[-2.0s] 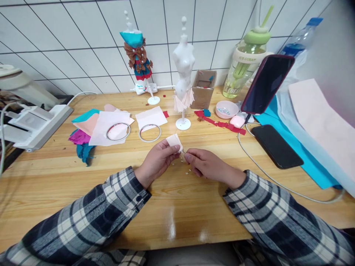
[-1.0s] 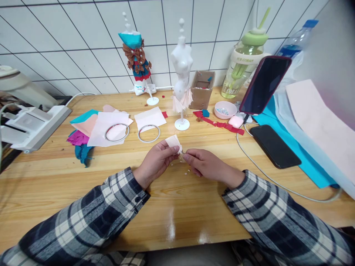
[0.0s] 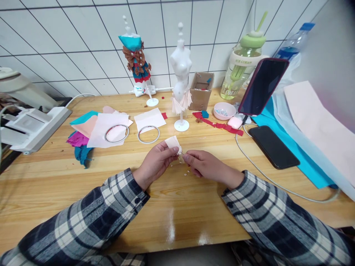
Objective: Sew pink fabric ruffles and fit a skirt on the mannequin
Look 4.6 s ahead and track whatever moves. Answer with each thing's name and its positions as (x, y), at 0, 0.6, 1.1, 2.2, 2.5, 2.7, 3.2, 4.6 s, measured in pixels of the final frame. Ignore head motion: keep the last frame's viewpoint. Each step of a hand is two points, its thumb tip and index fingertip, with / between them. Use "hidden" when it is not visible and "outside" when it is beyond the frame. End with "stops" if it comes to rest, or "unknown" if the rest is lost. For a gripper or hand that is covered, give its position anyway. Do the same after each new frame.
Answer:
small pale pink fabric piece: (173, 143) (173, 143) (173, 143) (171, 143) (169, 142) (165, 140) (152, 133) hidden
black thread snips: (182, 154) (182, 155) (183, 153) (182, 154) (198, 147) (194, 148) (199, 148) (199, 148)
left hand: (181, 149)/(179, 145) (180, 150)/(179, 146) (180, 148)/(179, 145) (178, 147)/(177, 145) (175, 146)/(175, 144) (171, 144)/(170, 142) (160, 136)/(158, 134) unknown
right hand: (183, 155)/(191, 167) (182, 157)/(190, 167) (183, 154)/(190, 166) (181, 158)/(192, 168) (190, 150)/(191, 149) (195, 149)/(192, 146) (174, 176)/(165, 166) (189, 168)/(186, 172)

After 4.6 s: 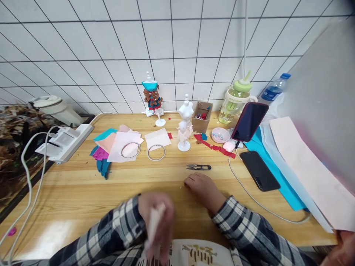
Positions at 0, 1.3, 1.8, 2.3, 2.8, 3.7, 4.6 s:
right hand: (189, 185)/(187, 188) (205, 114)/(204, 114) (202, 155)/(197, 152) (183, 205)/(181, 184) (180, 185)/(179, 184) (198, 121)/(199, 118) (209, 127)/(209, 127)

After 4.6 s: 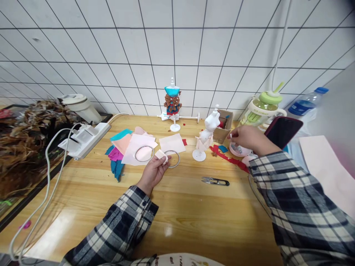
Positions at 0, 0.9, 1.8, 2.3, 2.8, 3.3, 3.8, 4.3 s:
small pale pink fabric piece: (161, 155) (161, 155) (162, 156) (162, 155) (162, 156) (163, 157) (170, 162) (177, 168)
red and teal fabric strips: (226, 156) (227, 154) (234, 165) (249, 165) (253, 176) (257, 186) (146, 145) (147, 148)
left hand: (166, 158)/(164, 155) (166, 158)/(164, 155) (166, 159)/(164, 156) (167, 159)/(165, 155) (167, 159)/(165, 156) (169, 159)/(167, 156) (181, 177)/(180, 169) (182, 173)/(182, 173)
right hand: (230, 138)/(229, 137) (224, 146)/(222, 144) (245, 166)/(241, 166) (248, 152)/(247, 149) unknown

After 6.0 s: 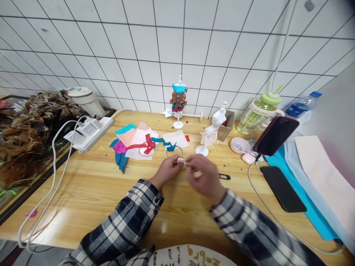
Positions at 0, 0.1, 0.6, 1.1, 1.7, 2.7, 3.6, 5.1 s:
right hand: (188, 167)/(186, 168) (215, 163)/(215, 165) (229, 175)/(237, 163) (213, 147)/(211, 142) (218, 145)/(218, 142) (226, 163)/(218, 157) (230, 170)/(224, 154) (222, 116)/(221, 117)

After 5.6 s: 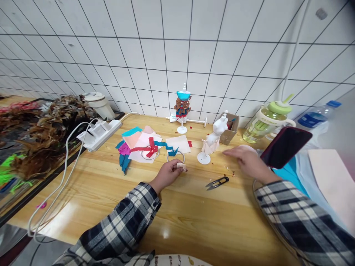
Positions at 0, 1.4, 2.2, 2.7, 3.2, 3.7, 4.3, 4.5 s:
small open cardboard box: (230, 130) (230, 130) (230, 130) (230, 130) (230, 130) (230, 130) (230, 130) (228, 137)
right hand: (236, 157)/(221, 152) (230, 123)/(226, 119) (234, 172)/(231, 172) (235, 169)/(233, 164) (217, 164)/(215, 165) (220, 156)/(220, 158) (224, 131)/(226, 132) (226, 141)/(228, 143)

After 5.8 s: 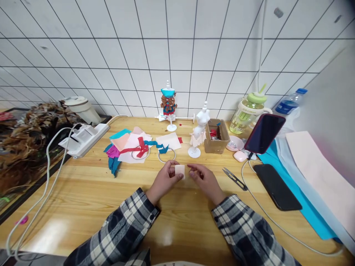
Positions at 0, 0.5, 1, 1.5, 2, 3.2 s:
small pale pink fabric piece: (180, 171) (187, 172) (189, 176) (180, 167) (185, 174) (188, 182)
left hand: (186, 175)/(179, 166) (185, 174)/(189, 174) (188, 175)/(187, 177) (179, 167)/(181, 164) (187, 174)/(183, 174) (192, 179)/(191, 176)
right hand: (188, 171)/(187, 165) (192, 172)/(191, 174) (195, 173)/(192, 174) (194, 189)/(195, 187) (187, 187)/(189, 170) (195, 177)/(194, 169)

